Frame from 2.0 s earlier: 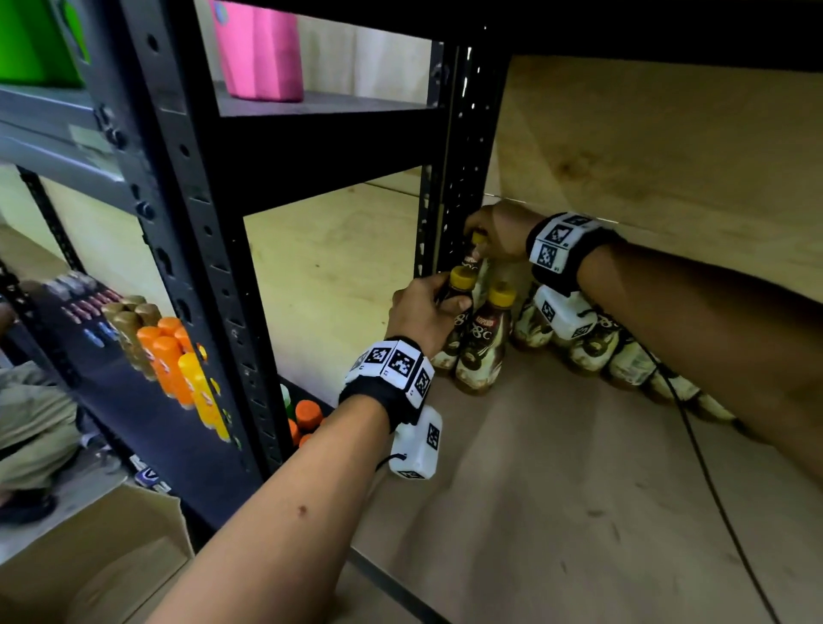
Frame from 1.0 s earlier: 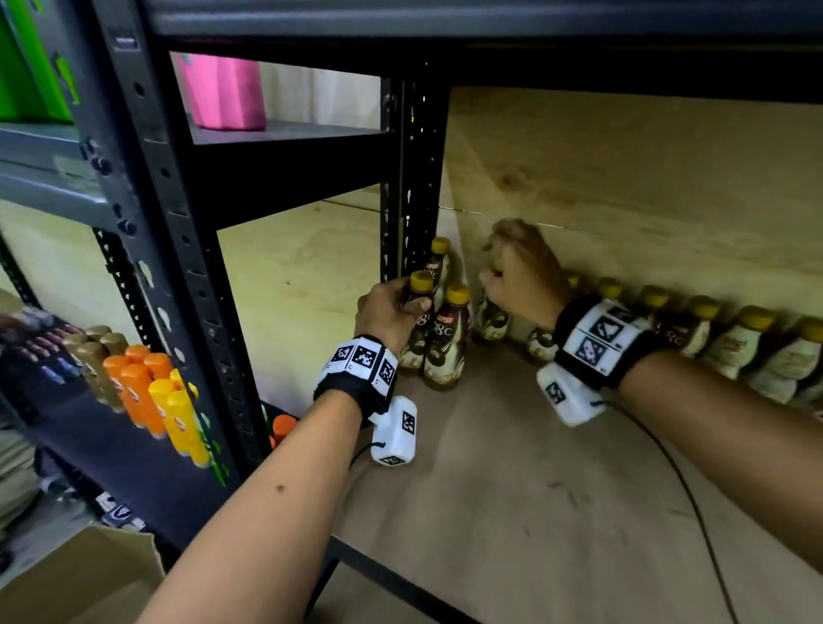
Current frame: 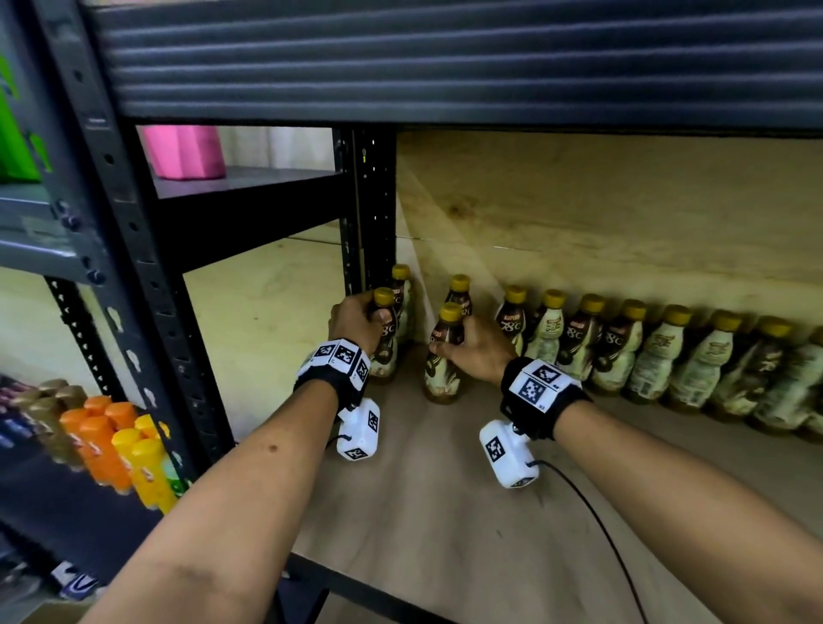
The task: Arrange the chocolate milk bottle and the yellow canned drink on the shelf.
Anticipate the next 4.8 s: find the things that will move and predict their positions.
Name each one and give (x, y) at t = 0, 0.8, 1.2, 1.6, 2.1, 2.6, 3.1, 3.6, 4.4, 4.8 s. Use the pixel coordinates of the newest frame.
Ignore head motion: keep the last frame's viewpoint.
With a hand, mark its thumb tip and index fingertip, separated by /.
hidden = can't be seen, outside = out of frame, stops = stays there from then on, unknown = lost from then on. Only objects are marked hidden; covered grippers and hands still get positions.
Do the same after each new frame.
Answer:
yellow-capped chocolate milk bottle: (445, 355) (455, 339) stops
yellow-capped chocolate milk bottle: (512, 319) (524, 334) (533, 367) (398, 395) (345, 382) (348, 380) (350, 381) (357, 384) stops
yellow-capped chocolate milk bottle: (547, 328) (552, 355) (581, 397) (440, 408) (397, 400) (416, 412) (417, 414) (424, 398) stops
yellow-capped chocolate milk bottle: (581, 337) (581, 337) (581, 337) (581, 337) (581, 337) (581, 337) (581, 337) (581, 337) (595, 318) (545, 315)
yellow-capped chocolate milk bottle: (619, 347) (619, 347) (619, 347) (619, 347) (619, 347) (619, 347) (619, 347) (619, 347) (621, 359) (596, 338)
left hand: (382, 312)/(386, 297) (524, 302)/(508, 273) (546, 354)/(545, 353) (420, 367)/(412, 346) (360, 359)/(353, 335) (363, 356)/(350, 333) (366, 353)/(353, 342) (396, 301)/(360, 272) (594, 321)/(602, 306) (534, 306)/(543, 299)
right hand: (432, 343)/(443, 336) (551, 365)/(549, 352) (571, 384)/(576, 347) (427, 387)/(439, 368) (388, 375)/(399, 362) (407, 383)/(426, 377) (404, 386)/(424, 377) (453, 320)/(469, 296) (611, 347)/(621, 337) (583, 319)/(611, 310)

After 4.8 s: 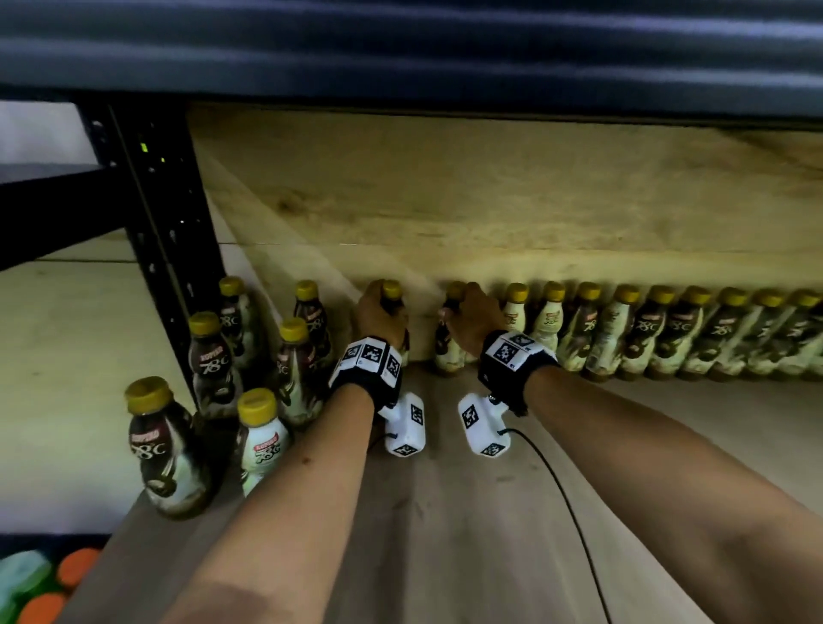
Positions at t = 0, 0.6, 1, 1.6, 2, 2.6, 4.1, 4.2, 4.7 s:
yellow-capped chocolate milk bottle: (514, 310) (514, 310) (514, 310) (530, 344) (440, 384) (382, 376) (387, 381) stops
yellow-capped chocolate milk bottle: (549, 318) (549, 318) (549, 318) (558, 370) (484, 401) (451, 392) (464, 380) stops
yellow-capped chocolate milk bottle: (580, 327) (580, 327) (580, 327) (580, 327) (580, 327) (580, 327) (587, 353) (580, 378) (435, 449)
yellow-capped chocolate milk bottle: (613, 333) (613, 333) (613, 333) (613, 333) (613, 333) (613, 333) (623, 385) (629, 401) (485, 466)
left hand: (391, 304)/(398, 295) (390, 307)/(385, 292) (435, 261)/(442, 243) (534, 331)/(523, 317) (457, 350)/(440, 341) (388, 347)/(383, 337) (613, 336)/(604, 331) (606, 346)/(596, 344) (465, 419)/(460, 384)
right hand: (440, 310)/(464, 296) (444, 311)/(466, 295) (505, 285)/(514, 263) (541, 377)/(544, 361) (466, 366)/(485, 368) (434, 353)/(458, 352) (629, 381)/(632, 376) (629, 384)/(638, 389) (476, 444)/(479, 422)

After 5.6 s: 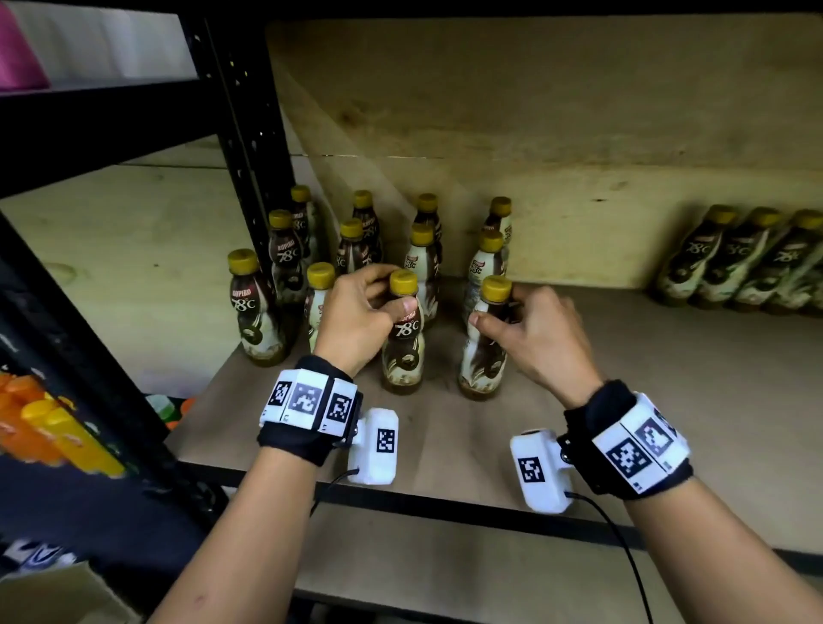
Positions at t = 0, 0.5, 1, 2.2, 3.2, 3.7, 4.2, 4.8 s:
yellow-capped chocolate milk bottle: (486, 338) (484, 338) (484, 337) (476, 340) (463, 332) stops
yellow-capped chocolate milk bottle: (694, 256) (694, 256) (694, 256) (694, 256) (708, 258) (644, 256) (556, 247) (565, 243)
yellow-capped chocolate milk bottle: (734, 259) (734, 259) (734, 259) (734, 259) (759, 263) (736, 266) (615, 251) (639, 249)
left hand: (413, 304)/(402, 269) (417, 319)/(412, 279) (422, 317)/(415, 290) (417, 324)/(404, 295) (738, 235)/(709, 217) (666, 234)/(646, 218) (557, 227)/(543, 208) (560, 223)/(558, 209)
right hand: (471, 312)/(485, 305) (468, 311)/(485, 308) (470, 312)/(484, 311) (461, 351)/(481, 319) (775, 232)/(782, 209) (713, 240)/(728, 224) (603, 228)/(607, 220) (622, 222)/(628, 213)

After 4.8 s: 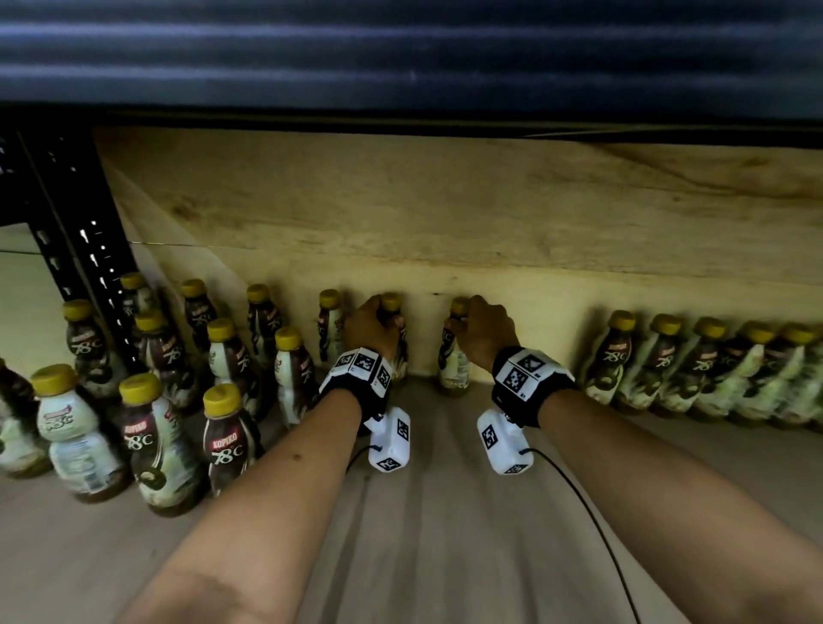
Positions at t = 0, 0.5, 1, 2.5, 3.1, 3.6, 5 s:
yellow-capped chocolate milk bottle: (455, 346) (461, 330) stops
yellow-capped chocolate milk bottle: (610, 358) (610, 358) (617, 363) (377, 395) (368, 393) hidden (365, 389)
yellow-capped chocolate milk bottle: (651, 363) (651, 363) (647, 386) (454, 408) (448, 404) (452, 385) (452, 385)
yellow-capped chocolate milk bottle: (692, 367) (692, 367) (692, 367) (692, 367) (692, 367) (692, 367) (620, 452)
yellow-capped chocolate milk bottle: (733, 372) (733, 372) (733, 372) (733, 372) (733, 372) (733, 372) (693, 484)
left hand: (391, 316)/(393, 301) (447, 274)/(443, 241) (638, 352)/(631, 348) (384, 378)/(379, 364) (374, 374)/(369, 362) (448, 295)/(441, 269) (646, 439)/(635, 432)
right hand: (447, 318)/(462, 307) (618, 273)/(626, 264) (648, 379)/(652, 363) (442, 379)/(447, 373) (434, 373)/(444, 368) (515, 333)/(527, 313) (674, 444)/(663, 440)

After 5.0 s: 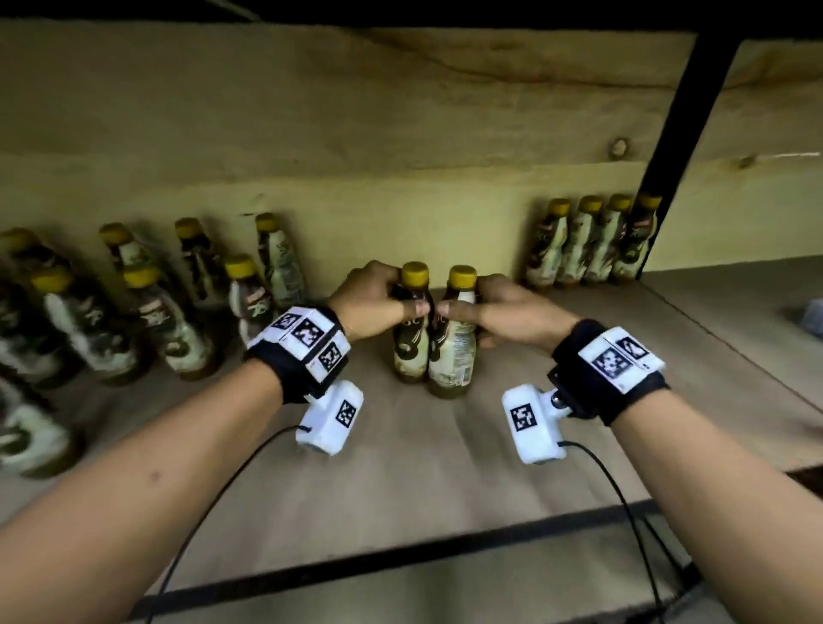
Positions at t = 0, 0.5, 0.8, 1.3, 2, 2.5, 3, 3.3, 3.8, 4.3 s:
yellow-capped chocolate milk bottle: (411, 323) (93, 414) (78, 427) (93, 417) (100, 414) (96, 417) (117, 403) stops
yellow-capped chocolate milk bottle: (454, 332) (134, 429) (163, 421) (207, 412) (221, 415) (206, 414) (213, 372) stops
yellow-capped chocolate milk bottle: (548, 244) (548, 244) (548, 244) (548, 244) (548, 244) (548, 244) (548, 244) (548, 244) (549, 247) (402, 261)
yellow-capped chocolate milk bottle: (579, 242) (579, 242) (579, 242) (579, 242) (579, 242) (579, 242) (579, 242) (579, 242) (580, 246) (440, 260)
left hand: (429, 307)/(423, 304) (118, 382)/(128, 352) (97, 390)/(114, 350) (105, 385)/(111, 354) (116, 377)/(119, 346) (122, 377)/(124, 347) (400, 218)/(391, 201) (559, 257)/(549, 247) (564, 229)/(555, 236) (411, 243)/(402, 244)
right hand: (438, 304)/(440, 304) (79, 413)/(128, 390) (128, 395)/(147, 393) (176, 383)/(213, 381) (186, 384)/(228, 381) (159, 396)/(224, 371) (442, 250)/(456, 235) (612, 241)/(616, 250) (572, 232)/(588, 215) (422, 247)/(430, 236)

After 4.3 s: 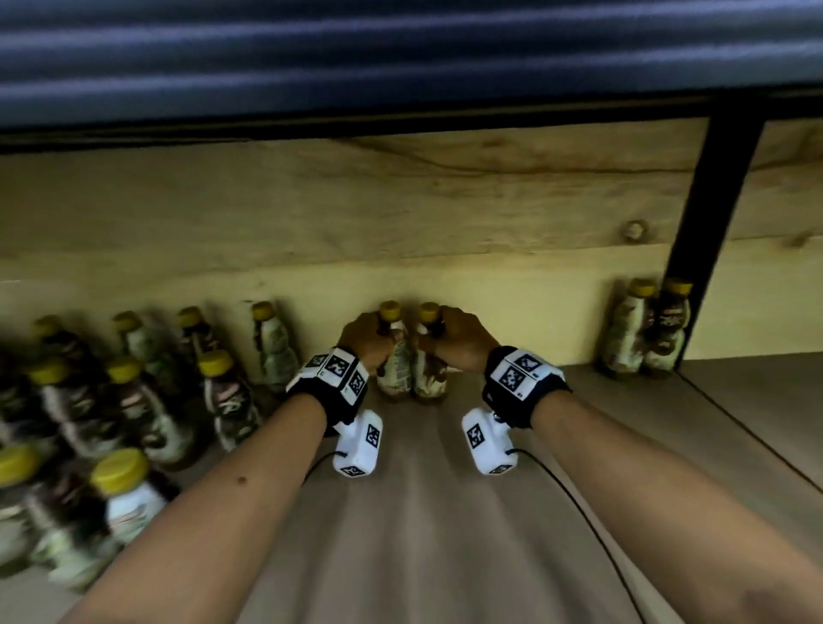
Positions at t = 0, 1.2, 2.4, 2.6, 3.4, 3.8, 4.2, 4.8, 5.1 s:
yellow-capped chocolate milk bottle: (393, 350) (343, 340) (343, 340) (343, 340) (343, 340) (343, 340) (343, 343) (341, 342) (329, 343)
yellow-capped chocolate milk bottle: (431, 351) hidden (387, 333) (387, 333) (387, 333) (387, 333) (390, 326) stops
yellow-capped chocolate milk bottle: (628, 329) (628, 329) (515, 390) (433, 401) (316, 409) stops
yellow-capped chocolate milk bottle: (666, 328) (666, 328) (563, 396) (480, 408) (386, 403) stops
left hand: (403, 331)/(397, 331) (453, 259)/(453, 235) (522, 390)/(528, 373) (435, 402)/(444, 382) (321, 397)/(314, 376) (331, 289)/(310, 272) (344, 293)/(342, 270) (328, 324)/(321, 319) (317, 324)/(306, 319)
right hand: (412, 337)/(425, 323) (487, 289)/(506, 271) (555, 400)/(556, 371) (470, 416)/(469, 389) (364, 407)/(377, 384) (360, 308)/(384, 291) (380, 314)/(393, 299) (387, 320)/(398, 305) (383, 321)/(393, 303)

